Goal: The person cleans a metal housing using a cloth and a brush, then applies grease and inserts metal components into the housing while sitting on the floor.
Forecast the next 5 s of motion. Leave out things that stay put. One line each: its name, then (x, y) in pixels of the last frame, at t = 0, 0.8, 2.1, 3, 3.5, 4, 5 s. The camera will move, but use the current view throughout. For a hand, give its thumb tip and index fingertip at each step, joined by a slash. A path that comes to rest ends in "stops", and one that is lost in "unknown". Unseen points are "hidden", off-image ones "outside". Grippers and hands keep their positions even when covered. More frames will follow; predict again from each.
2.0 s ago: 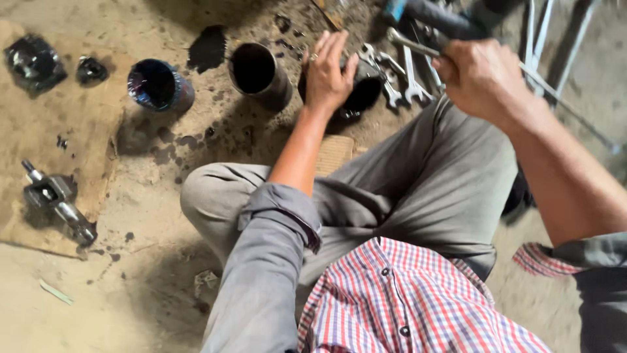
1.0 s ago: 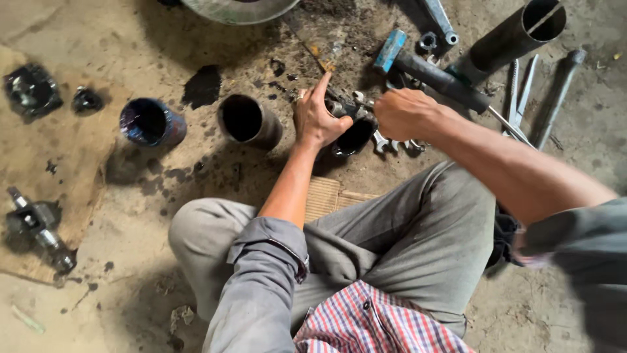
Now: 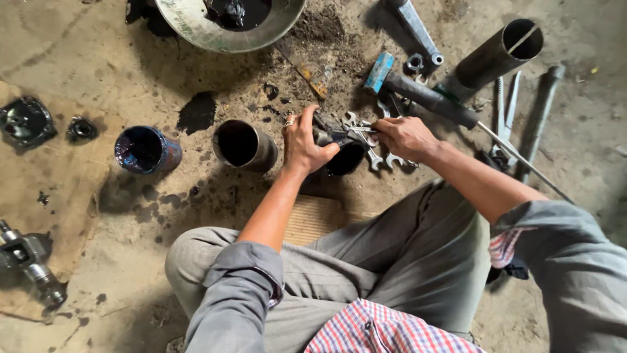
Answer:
small steel spanner: (376, 130) (353, 130) hidden (381, 114) (357, 133) (380, 135) (357, 123)
left hand: (332, 144)/(315, 105) (336, 146)/(318, 106) (344, 147)/(326, 110) (341, 140)/(319, 101) (347, 144)/(326, 107) (340, 147)/(321, 110) (346, 141)/(326, 102)
right hand: (380, 136)/(377, 129) (371, 137)/(379, 143) (382, 145)/(384, 143) (389, 129)/(384, 117) (380, 140)/(390, 148) (389, 141)/(395, 137) (377, 132)/(388, 135)

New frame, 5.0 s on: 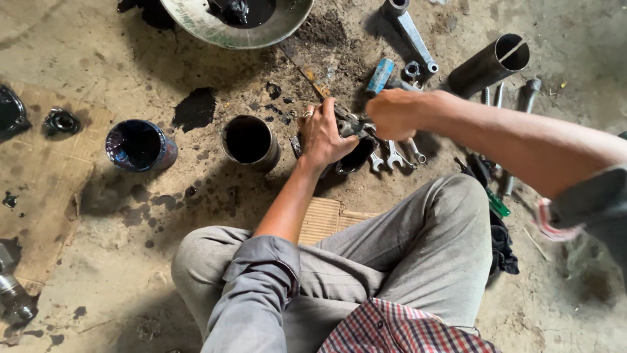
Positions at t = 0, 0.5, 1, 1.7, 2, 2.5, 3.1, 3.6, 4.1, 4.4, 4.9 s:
small steel spanner: (367, 120) (374, 134) (382, 132) (396, 125) (378, 136) hidden hidden (370, 119) (381, 128) (371, 127) (381, 115)
left hand: (351, 139)/(331, 99) (352, 142)/(336, 98) (344, 142)/(325, 102) (350, 139)/(328, 101) (349, 141)/(330, 102) (339, 135)/(326, 107) (345, 136)/(326, 100) (340, 144)/(325, 102) (347, 136)/(330, 97) (347, 136)/(337, 95) (355, 127)/(352, 107)
right hand: (387, 128)/(397, 131) (399, 147)/(400, 144) (383, 136)/(390, 129) (404, 135)/(397, 121) (390, 141)/(396, 143) (358, 123)/(360, 124) (362, 132)/(362, 130) (375, 119)/(363, 110) (390, 133)/(376, 113) (382, 137)/(367, 123) (390, 126)/(374, 111)

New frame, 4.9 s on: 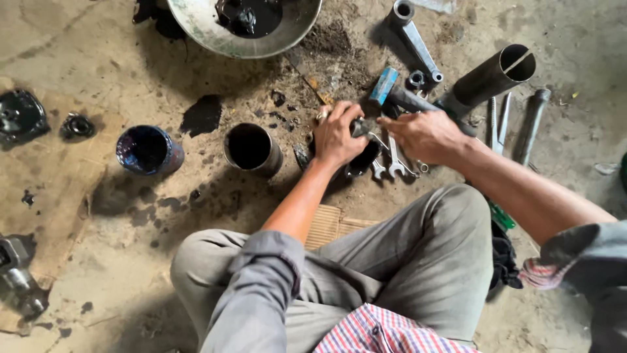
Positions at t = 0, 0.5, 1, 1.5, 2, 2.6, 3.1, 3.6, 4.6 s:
small steel spanner: (386, 124) (391, 118) (386, 121) (382, 123) (378, 125) (386, 120) (386, 122) (384, 126) (379, 134)
dark greasy metal housing: (356, 152) (360, 148) (359, 135) (367, 144) (361, 145) (363, 132) (360, 150) (353, 154) (355, 147)
left hand: (360, 134)/(357, 115) (364, 128)/(359, 105) (358, 127)/(352, 104) (366, 132)/(361, 110) (361, 136)/(346, 100) (360, 149)/(346, 99) (358, 151)/(357, 107) (356, 148)/(353, 117) (362, 144)/(361, 105)
right hand: (394, 135)/(378, 119) (397, 92)/(413, 115) (424, 79)/(425, 90) (412, 104)/(419, 114) (378, 124)/(386, 129) (380, 121)/(382, 117) (389, 131)/(387, 125) (378, 144)/(387, 146) (394, 146)/(386, 122)

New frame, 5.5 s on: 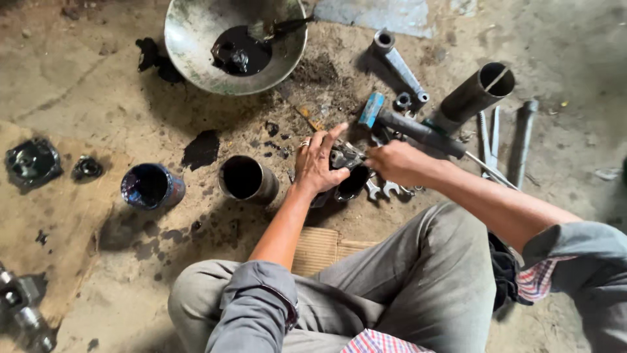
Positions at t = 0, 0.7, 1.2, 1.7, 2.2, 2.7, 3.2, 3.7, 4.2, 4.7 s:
small steel spanner: (368, 158) (366, 156) (364, 155) (367, 150) (364, 153) (363, 158) (361, 151) (354, 154) (362, 149) (359, 141)
left hand: (343, 172)/(342, 126) (354, 169)/(343, 143) (343, 165)/(340, 132) (344, 172)/(343, 133) (342, 170)/(342, 130) (345, 172)/(340, 135) (342, 169)/(335, 125) (342, 167)/(340, 132) (341, 166)/(329, 123) (340, 169)/(330, 124)
right hand: (371, 161)/(375, 160) (347, 177)/(373, 157) (365, 155)/(387, 160) (363, 154)/(374, 152) (364, 161)/(380, 166) (367, 162)/(387, 165) (365, 152)/(374, 150) (361, 161)/(374, 164) (374, 158)/(378, 157) (364, 141)/(367, 143)

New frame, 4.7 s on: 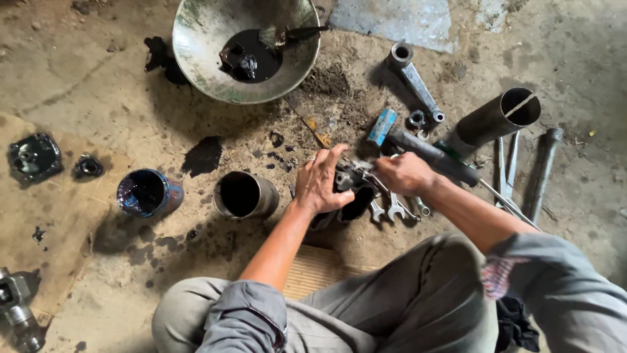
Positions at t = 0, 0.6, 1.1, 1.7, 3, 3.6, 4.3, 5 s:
small steel spanner: (371, 166) (367, 169) (371, 189) (379, 168) (376, 185) (383, 171) (376, 182) (378, 176)
left hand: (349, 194)/(343, 147) (364, 188)/(355, 159) (349, 203)/(349, 169) (351, 197)/(352, 157) (349, 196)/(352, 162) (348, 198)/(350, 150) (351, 196)/(352, 163) (349, 198)/(353, 151)
right hand: (376, 166)/(379, 168) (384, 183)/(387, 181) (380, 200)/(391, 202) (374, 178)/(385, 174) (376, 187)/(394, 190) (382, 177)/(398, 181) (385, 192)/(389, 189) (379, 181)/(395, 183)

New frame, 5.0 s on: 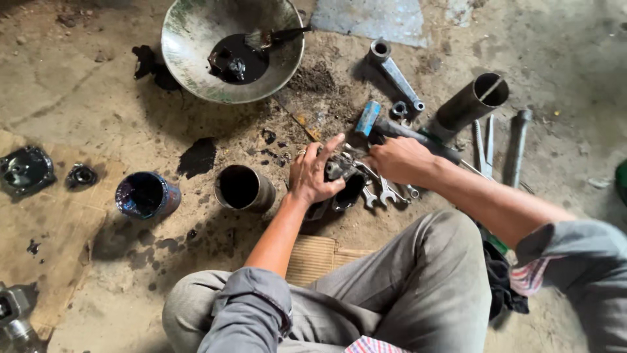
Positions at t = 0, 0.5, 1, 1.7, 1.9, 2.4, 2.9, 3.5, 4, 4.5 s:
small steel spanner: (366, 157) (368, 159) (363, 156) (367, 162) (379, 147) (366, 146) (364, 149) (374, 164) (380, 138) (367, 150)
dark greasy metal housing: (341, 182) (342, 180) (338, 179) (339, 182) (342, 181) (340, 169) (343, 171) stops
left hand: (341, 182)/(340, 135) (346, 175)/(342, 145) (341, 187)/(306, 141) (338, 190)/(320, 143) (337, 191)/(322, 146) (343, 185)/(323, 136) (342, 186)/(325, 139) stops
right hand: (368, 162)/(383, 162) (374, 167)/(381, 168) (363, 160)/(383, 160) (367, 167)/(370, 159) (379, 161)/(378, 154) (372, 152)/(384, 157) (375, 158)/(386, 157) (384, 172)/(378, 160) (382, 152)/(381, 146) (381, 159)/(392, 161)

